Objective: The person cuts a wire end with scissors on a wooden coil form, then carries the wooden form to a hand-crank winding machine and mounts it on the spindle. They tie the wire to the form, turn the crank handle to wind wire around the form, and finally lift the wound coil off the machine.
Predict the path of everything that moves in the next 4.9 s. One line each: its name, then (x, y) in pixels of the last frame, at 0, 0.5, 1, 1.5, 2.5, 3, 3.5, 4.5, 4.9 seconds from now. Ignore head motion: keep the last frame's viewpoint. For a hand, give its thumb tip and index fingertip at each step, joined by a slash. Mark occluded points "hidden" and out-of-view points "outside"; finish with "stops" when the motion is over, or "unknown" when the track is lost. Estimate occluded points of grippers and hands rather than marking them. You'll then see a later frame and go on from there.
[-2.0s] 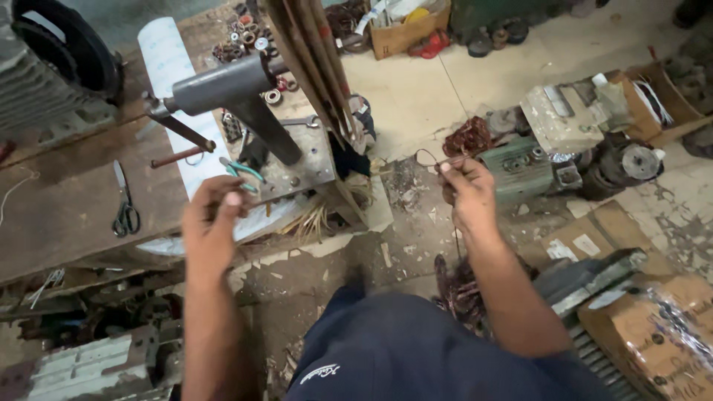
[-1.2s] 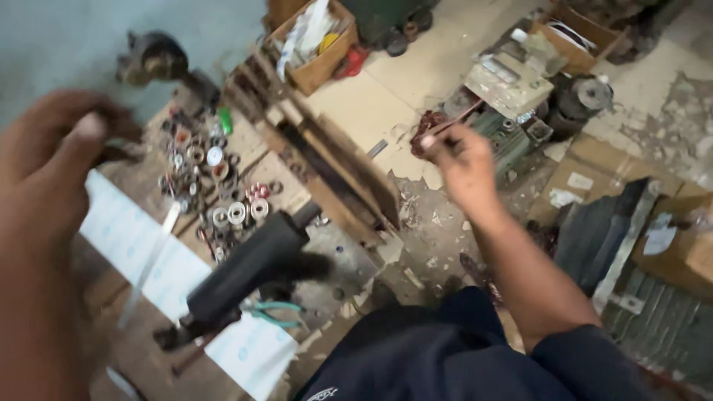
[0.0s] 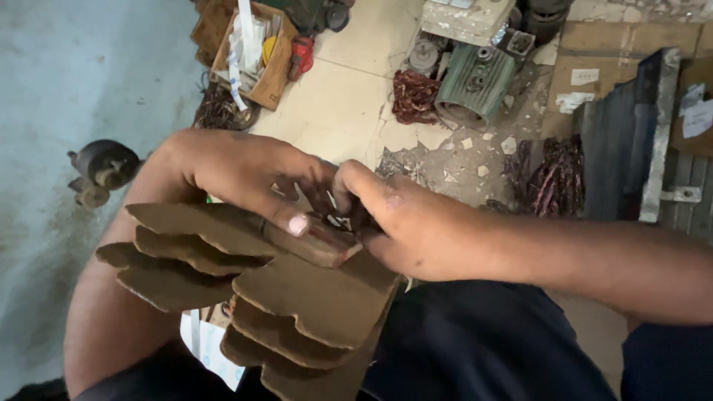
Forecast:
wooden coil form: (273, 284) (273, 277) (273, 277) (312, 236) (320, 239) (333, 248) (301, 262) (358, 322) (344, 261)
copper wire strand: (340, 217) (345, 223) (380, 240) (336, 181) (464, 233) (385, 229) (394, 232) (407, 236) (428, 243)
left hand: (290, 225)/(317, 216) (312, 209)/(323, 221) (298, 209)/(322, 225) (311, 181)/(336, 188) (312, 188)/(354, 180) (317, 193)/(340, 200) (164, 275)/(50, 257) (333, 262)/(277, 315) (414, 252)/(401, 244)
right hand: (363, 236)/(351, 203) (353, 243)/(323, 200) (425, 261)/(417, 259) (318, 184)/(332, 156) (524, 287)/(524, 251) (432, 276)/(420, 264) (407, 258)/(404, 250) (427, 237)/(421, 234) (440, 239)/(436, 237)

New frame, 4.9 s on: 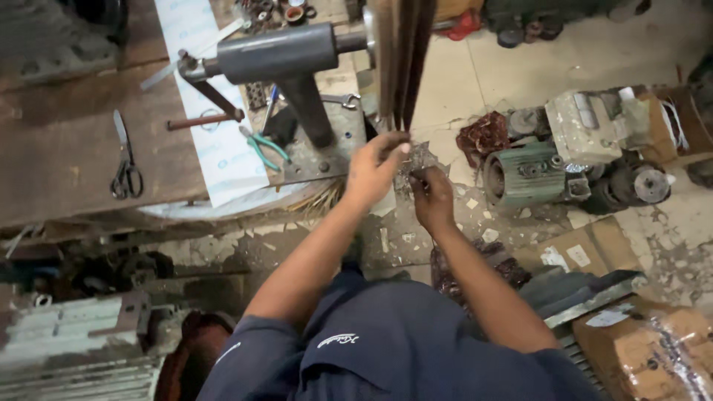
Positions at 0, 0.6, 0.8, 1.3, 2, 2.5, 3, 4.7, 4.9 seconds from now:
copper wire strand: (410, 165) hidden hidden hidden (427, 225) (428, 234) (430, 230) hidden hidden
black cloth pad: (280, 126) (280, 126) (276, 123) (358, 163) (419, 158) (403, 170) (397, 156) (385, 105) (388, 110)
left hand: (404, 147)/(401, 139) (419, 158)/(418, 146) (424, 160)/(424, 149) (437, 175)/(440, 156) (413, 178)/(416, 161) (411, 184)/(411, 165) (419, 186)/(421, 180) outside (216, 113)/(186, 97)
right hand: (413, 179)/(414, 175) (304, 192)/(301, 171) (282, 143)/(284, 134) (385, 156)/(379, 143) (420, 165)/(448, 139) (422, 154)/(444, 146) (406, 136)/(401, 128) (398, 83)/(400, 85) (401, 85)/(402, 87)

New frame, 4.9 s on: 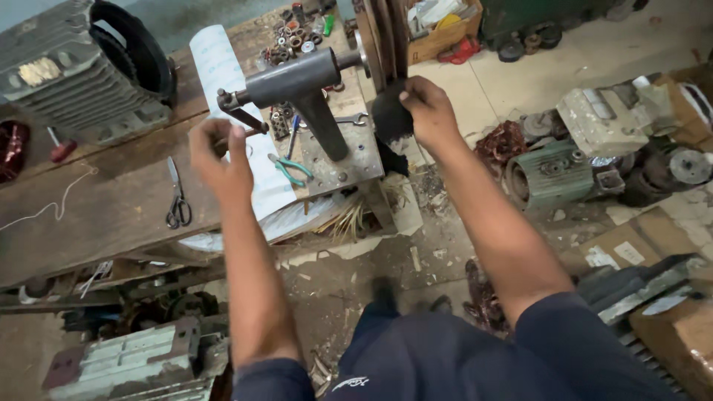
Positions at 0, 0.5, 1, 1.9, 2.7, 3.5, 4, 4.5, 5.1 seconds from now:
wooden coil form: (384, 39) (400, 28) (397, 40) (393, 47) (398, 55) (398, 54) (391, 40) (394, 43) (396, 21)
copper wire strand: hidden hidden (423, 145) (433, 179) (439, 179) (439, 172) (431, 171) (433, 174) (431, 166)
metal crank handle: (245, 117) (254, 122) (255, 127) (219, 69) (221, 128) (225, 126) (256, 135) (225, 77) (211, 108)
black cloth pad: (391, 114) (403, 119) (417, 178) (427, 217) (433, 221) (432, 213) (425, 209) (427, 211) (427, 216)
left hand: (249, 128)/(226, 119) (276, 135)/(262, 128) (268, 150)/(260, 151) (204, 58)/(169, 7) (190, 130)/(181, 145) (190, 130)/(182, 148) (269, 167)/(250, 149) (207, 71)/(176, 29) (161, 101)/(152, 107)
right hand: (399, 92)/(400, 93) (414, 102)/(415, 106) (423, 162)/(424, 159) (439, 206)/(441, 202) (444, 207)/(445, 205) (443, 200)/(444, 196) (437, 198)/(437, 195) (438, 201)/(438, 197) (438, 203)/(438, 201)

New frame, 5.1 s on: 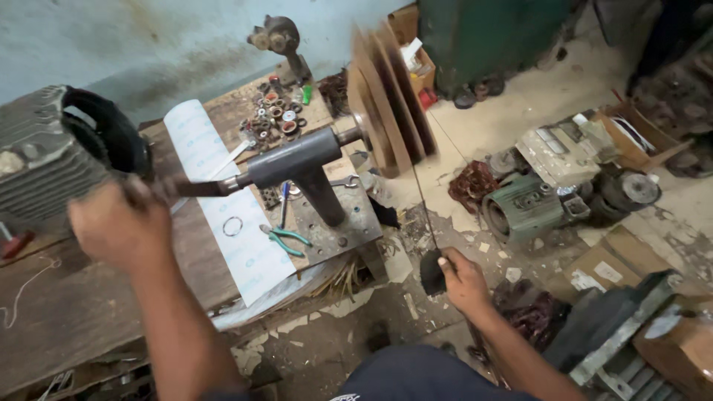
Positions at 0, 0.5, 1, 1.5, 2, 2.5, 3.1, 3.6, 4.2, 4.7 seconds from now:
wooden coil form: (390, 102) (378, 115) (384, 118) (395, 130) (377, 108) (380, 112) (392, 108) (382, 119) (384, 103) (383, 118)
copper wire strand: (428, 223) (427, 228) (429, 239) (429, 233) (424, 224) (428, 234) (427, 223) (429, 238) (425, 224) (433, 238)
metal crank handle: (198, 189) (241, 209) (215, 158) (201, 204) (241, 203) (201, 156) (197, 195) (244, 218) (240, 196) (213, 158)
left hand: (152, 193)/(141, 201) (257, 248)/(241, 233) (205, 161)/(176, 120) (155, 210)/(151, 234) (260, 234)/(235, 218) (177, 140)/(134, 113) (151, 206)/(139, 207) (253, 259)/(237, 251) (262, 218)/(236, 200) (184, 126)/(168, 112)

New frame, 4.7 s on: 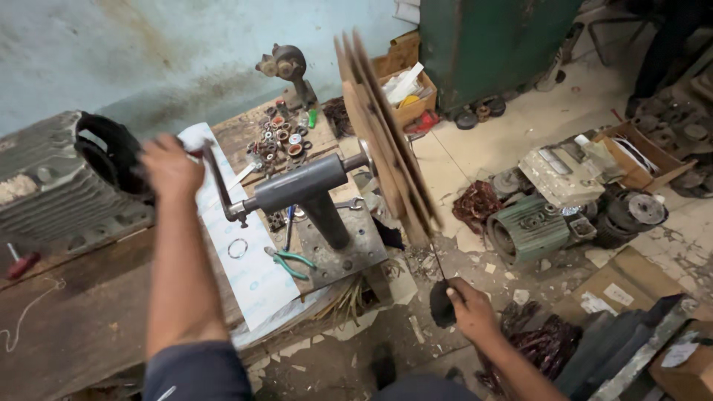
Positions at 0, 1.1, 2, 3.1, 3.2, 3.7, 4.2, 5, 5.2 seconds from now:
wooden coil form: (388, 143) (390, 155) (385, 128) (382, 131) (388, 145) (390, 155) (384, 128) (389, 143) (385, 132)
copper wire strand: (438, 262) (438, 268) (429, 243) (427, 233) (435, 256) (435, 262) (434, 245) (433, 261) (429, 245)
metal crank handle: (219, 182) (236, 251) (206, 206) (247, 220) (249, 244) (231, 189) (209, 201) (215, 178) (248, 221)
black cloth pad: (442, 304) (438, 304) (436, 301) (435, 286) (435, 291) (437, 302) (442, 303) (434, 297) (435, 297)
left hand: (192, 151)/(178, 138) (231, 287)/(221, 289) (164, 198)/(138, 210) (268, 250)/(244, 228) (258, 284)/(241, 275) (226, 175)/(208, 160) (158, 196)/(148, 193) (188, 164)/(168, 148) (267, 245)/(247, 232)
right hand: (449, 291)/(448, 284) (447, 291)/(446, 286) (445, 287)/(445, 279) (443, 274)/(440, 271) (443, 277)/(441, 274) (445, 287)/(444, 281) (450, 288)/(448, 283) (442, 282)/(441, 279) (442, 284)/(442, 279)

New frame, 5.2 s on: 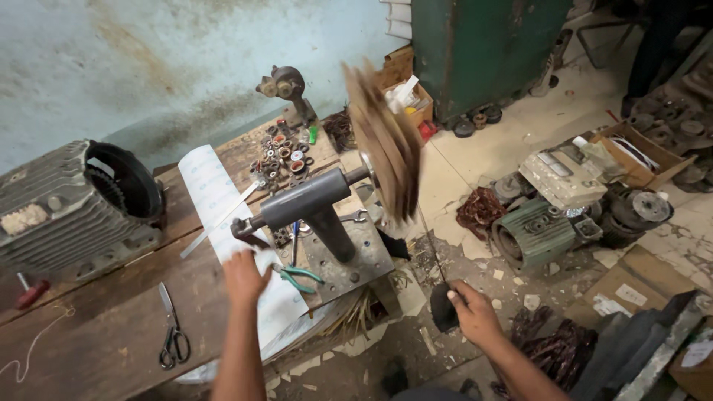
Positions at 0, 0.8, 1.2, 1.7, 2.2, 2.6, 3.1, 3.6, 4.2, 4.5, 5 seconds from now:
wooden coil form: (384, 145) (386, 159) (389, 152) (399, 142) (393, 155) (394, 150) (404, 162) (390, 162) (387, 144) (398, 139) (395, 161)
copper wire strand: (435, 254) (438, 266) (442, 266) (437, 248) (442, 266) (442, 261) (441, 254) (441, 266) (436, 246) (437, 248) (443, 271)
metal crank handle: (253, 239) (255, 256) (222, 198) (215, 235) (255, 262) (226, 196) (227, 240) (255, 262) (255, 243) (217, 233) (252, 269)
left hand: (273, 263)/(253, 250) (268, 293)/(251, 285) (195, 184)/(178, 163) (176, 240)/(167, 256) (266, 305)/(250, 301) (216, 197)/(192, 169) (187, 259)/(178, 274) (266, 301)/(251, 297) (275, 267)/(253, 257) (176, 230)/(163, 250) (253, 309)/(243, 309)

